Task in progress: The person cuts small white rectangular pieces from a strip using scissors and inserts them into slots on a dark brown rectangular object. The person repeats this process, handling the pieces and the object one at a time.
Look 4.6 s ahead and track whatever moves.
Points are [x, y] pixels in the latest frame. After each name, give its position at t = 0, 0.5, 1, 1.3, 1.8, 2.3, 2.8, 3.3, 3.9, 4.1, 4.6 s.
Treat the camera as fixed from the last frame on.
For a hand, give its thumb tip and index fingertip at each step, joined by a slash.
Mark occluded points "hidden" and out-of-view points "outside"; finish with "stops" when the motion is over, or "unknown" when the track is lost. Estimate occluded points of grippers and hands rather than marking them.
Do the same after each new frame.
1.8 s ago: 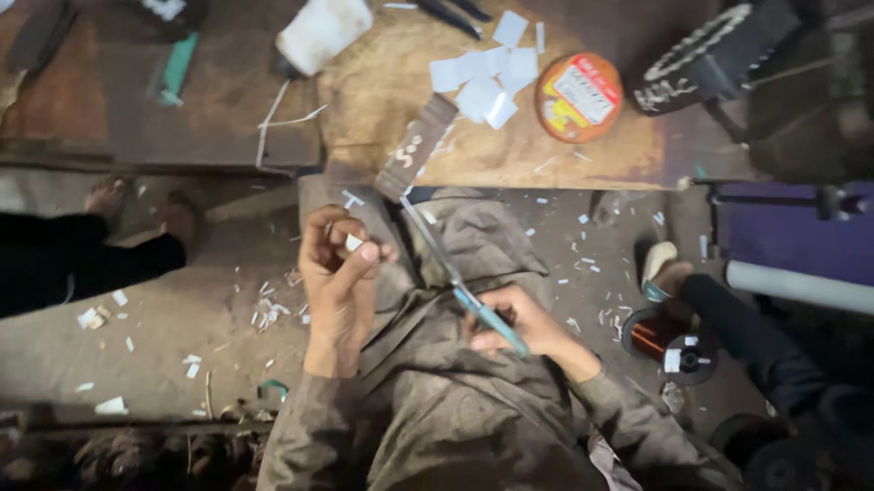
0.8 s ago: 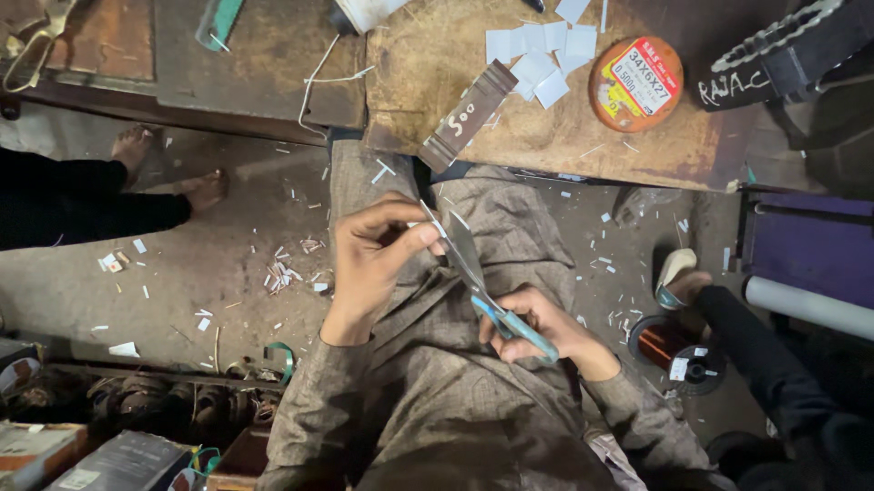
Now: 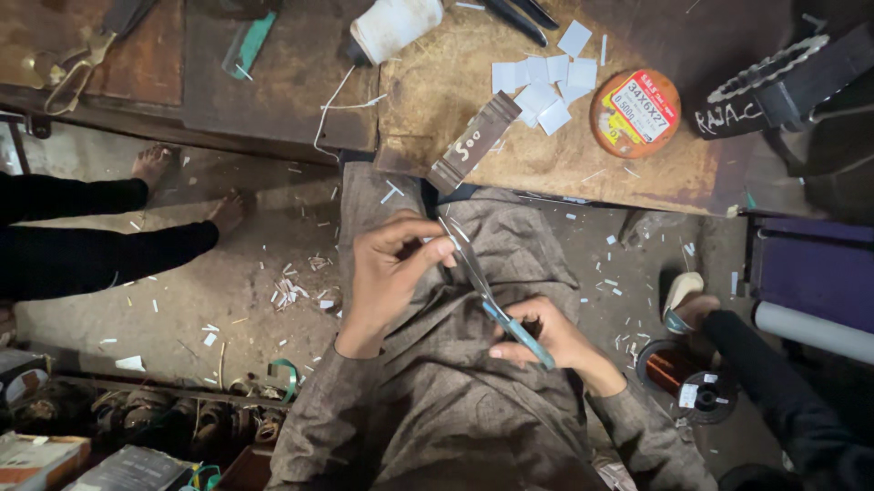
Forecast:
blue-handled scissors: [490, 301] [487, 302] [448, 344] [464, 327] [522, 324] stops
small white paper piece: [440, 240] [445, 233] [384, 230] [415, 257] [495, 267] [499, 266] [508, 264] [513, 270] [510, 274] [510, 276] [502, 267]
left hand: [448, 243]/[449, 237] [448, 246]/[450, 242] [377, 234]/[376, 226] [414, 262]/[413, 251] [479, 268]/[482, 259] [484, 263]/[486, 254] [492, 268]/[496, 259] [502, 275]/[507, 267] [499, 273]/[504, 265] [500, 272]/[503, 264] [488, 266]/[484, 258]
right hand: [494, 355]/[499, 344] [488, 351]/[495, 348] [494, 380]/[473, 332] [491, 301]/[492, 288] [507, 268]/[515, 262] [504, 273]/[515, 268] [516, 265]/[525, 257] [517, 271]/[528, 266] stops

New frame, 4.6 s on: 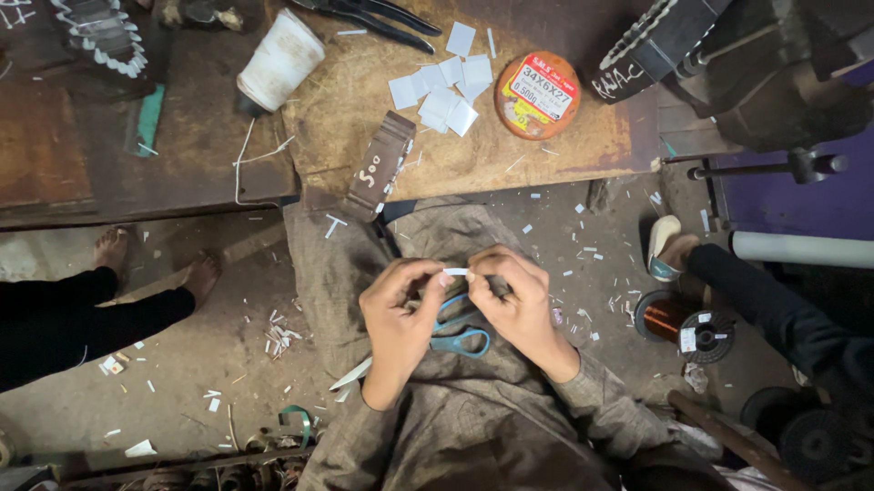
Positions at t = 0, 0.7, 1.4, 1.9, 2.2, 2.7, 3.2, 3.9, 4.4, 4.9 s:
dark brown slotted core marked 500: [381, 165] [381, 165] [381, 165] [381, 165] [381, 165] [367, 156] [361, 157] [369, 124] [372, 130] [366, 135]
small white paper piece: [456, 271] [457, 278] [431, 269] [451, 274] [475, 247] [405, 175] [395, 171] [413, 154] [424, 143] [414, 139]
left hand: [443, 273]/[436, 267] [443, 281]/[439, 277] [429, 270]/[427, 268] [446, 272]/[446, 270] [407, 195]/[394, 179] [391, 132]/[366, 106] [366, 121]/[346, 99] [384, 112]/[364, 90] [390, 104]/[371, 83] [372, 95]/[354, 73]
right hand: [470, 273]/[478, 269] [468, 278]/[476, 275] [452, 288]/[441, 266] [462, 280]/[462, 271] [476, 254]/[489, 239] [412, 183]/[425, 176] [401, 177]/[412, 171] [420, 159]/[428, 148] [420, 149]/[427, 134] [417, 145]/[424, 130]

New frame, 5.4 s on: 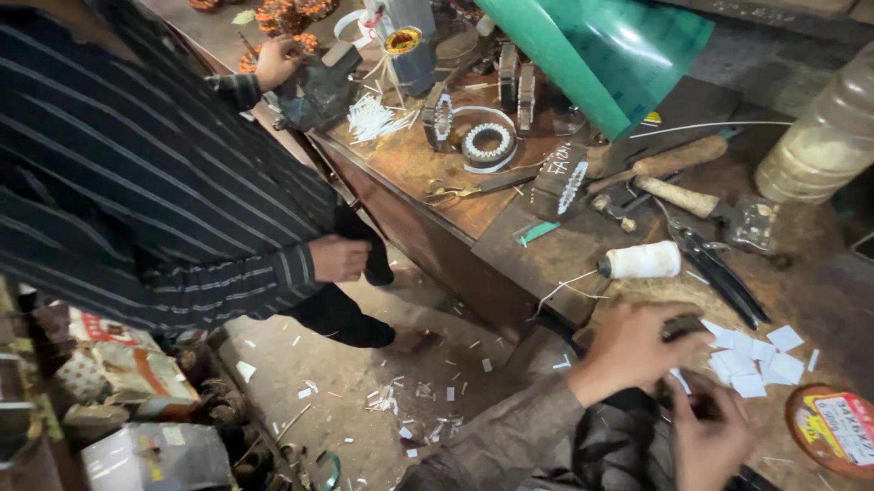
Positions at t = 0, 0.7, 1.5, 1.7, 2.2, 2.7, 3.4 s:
blue-handled scissors: outside outside outside outside [609, 464] [608, 478] outside
dark brown slotted core marked 500: [680, 336] [670, 358] stops
small white paper piece: [679, 379] [674, 481] [588, 378] [578, 369] [546, 344] [599, 375] [599, 396]
left hand: [716, 342]/[699, 314] [685, 412]/[661, 382] [589, 382]/[582, 374] [577, 374]/[580, 371] [542, 351]/[542, 350] [592, 385]/[597, 390] [596, 403]/[597, 410]
right hand: [676, 368]/[692, 370] [644, 443]/[666, 434] [576, 473]/[585, 447] [572, 470]/[581, 440] [558, 474]/[570, 434] outside/[586, 484] outside

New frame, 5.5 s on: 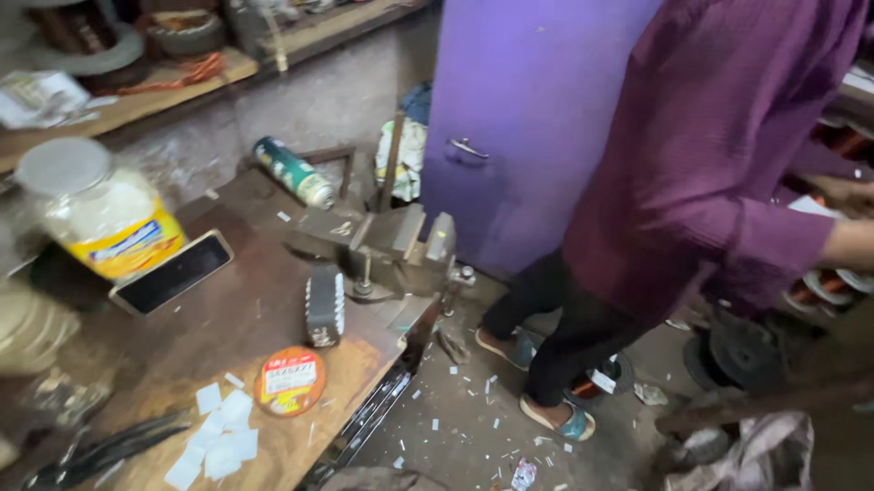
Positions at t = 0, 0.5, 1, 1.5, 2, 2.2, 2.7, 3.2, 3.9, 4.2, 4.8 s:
right hand: [625, 60]/[647, 55] [467, 361]/[476, 347] outside outside outside outside outside outside outside outside outside

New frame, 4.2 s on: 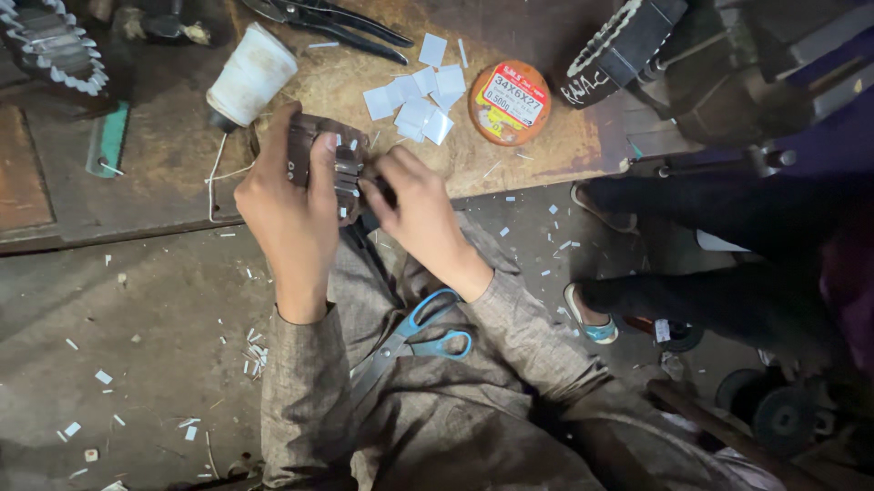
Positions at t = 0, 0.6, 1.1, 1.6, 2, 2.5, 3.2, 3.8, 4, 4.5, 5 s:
dark brown slotted core marked 500: [325, 161] [330, 165] [329, 162] [334, 157] [340, 153] [339, 152] [337, 151] [340, 153] [346, 151] [355, 152] [361, 177]
left hand: [327, 135]/[294, 105] [338, 136]/[303, 104] [337, 136]/[301, 103] [344, 136]/[309, 102] [355, 132]/[319, 98] [356, 133]/[322, 100] [351, 131]/[315, 96] [345, 123]/[324, 96] [360, 130]/[338, 100] [373, 138]/[351, 104] [339, 149]/[336, 130]
right hand: [367, 186]/[375, 177] [372, 183]/[376, 177] [370, 190]/[372, 176] [384, 201]/[373, 185] [376, 200]/[380, 185] [379, 199]/[387, 184] [384, 195]/[393, 190] [390, 187]/[399, 178] [392, 185]/[407, 179] [394, 187]/[411, 185] [387, 177]/[398, 143]

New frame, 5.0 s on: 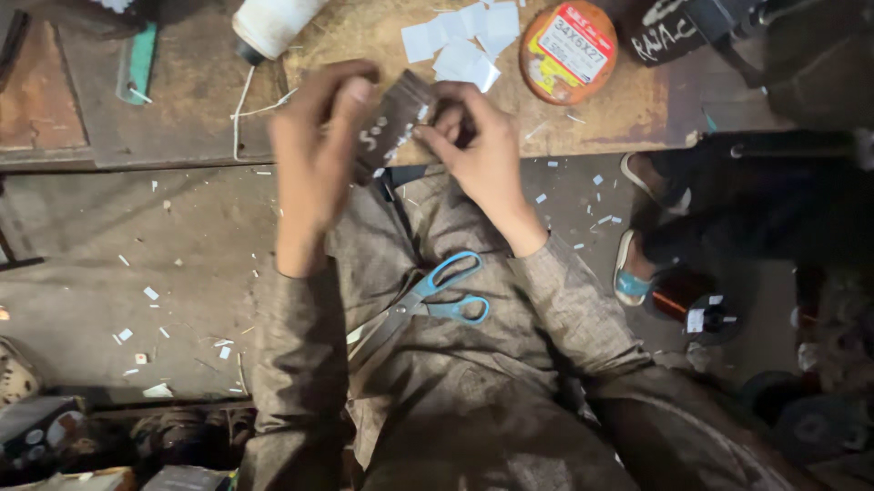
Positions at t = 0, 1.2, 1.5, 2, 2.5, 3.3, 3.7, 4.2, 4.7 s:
small white paper piece: hidden [478, 76] [477, 102] [425, 219] [429, 212] [426, 214] [421, 209] [431, 211] [382, 228]
left hand: [370, 92]/[369, 70] [346, 101]/[346, 94] [282, 135]/[288, 138] [419, 218]/[415, 208] [426, 220]/[421, 210] [427, 221]/[419, 214] [422, 216]/[416, 210] [428, 219]/[416, 221] [375, 240]/[379, 238]
right hand: [421, 128]/[437, 91] [477, 89]/[501, 69] [486, 113]/[505, 103] [435, 221]/[433, 212] [437, 217]/[437, 209] [437, 211]/[439, 201] [435, 216]/[434, 209] [442, 215]/[445, 211] [450, 293]/[439, 265]

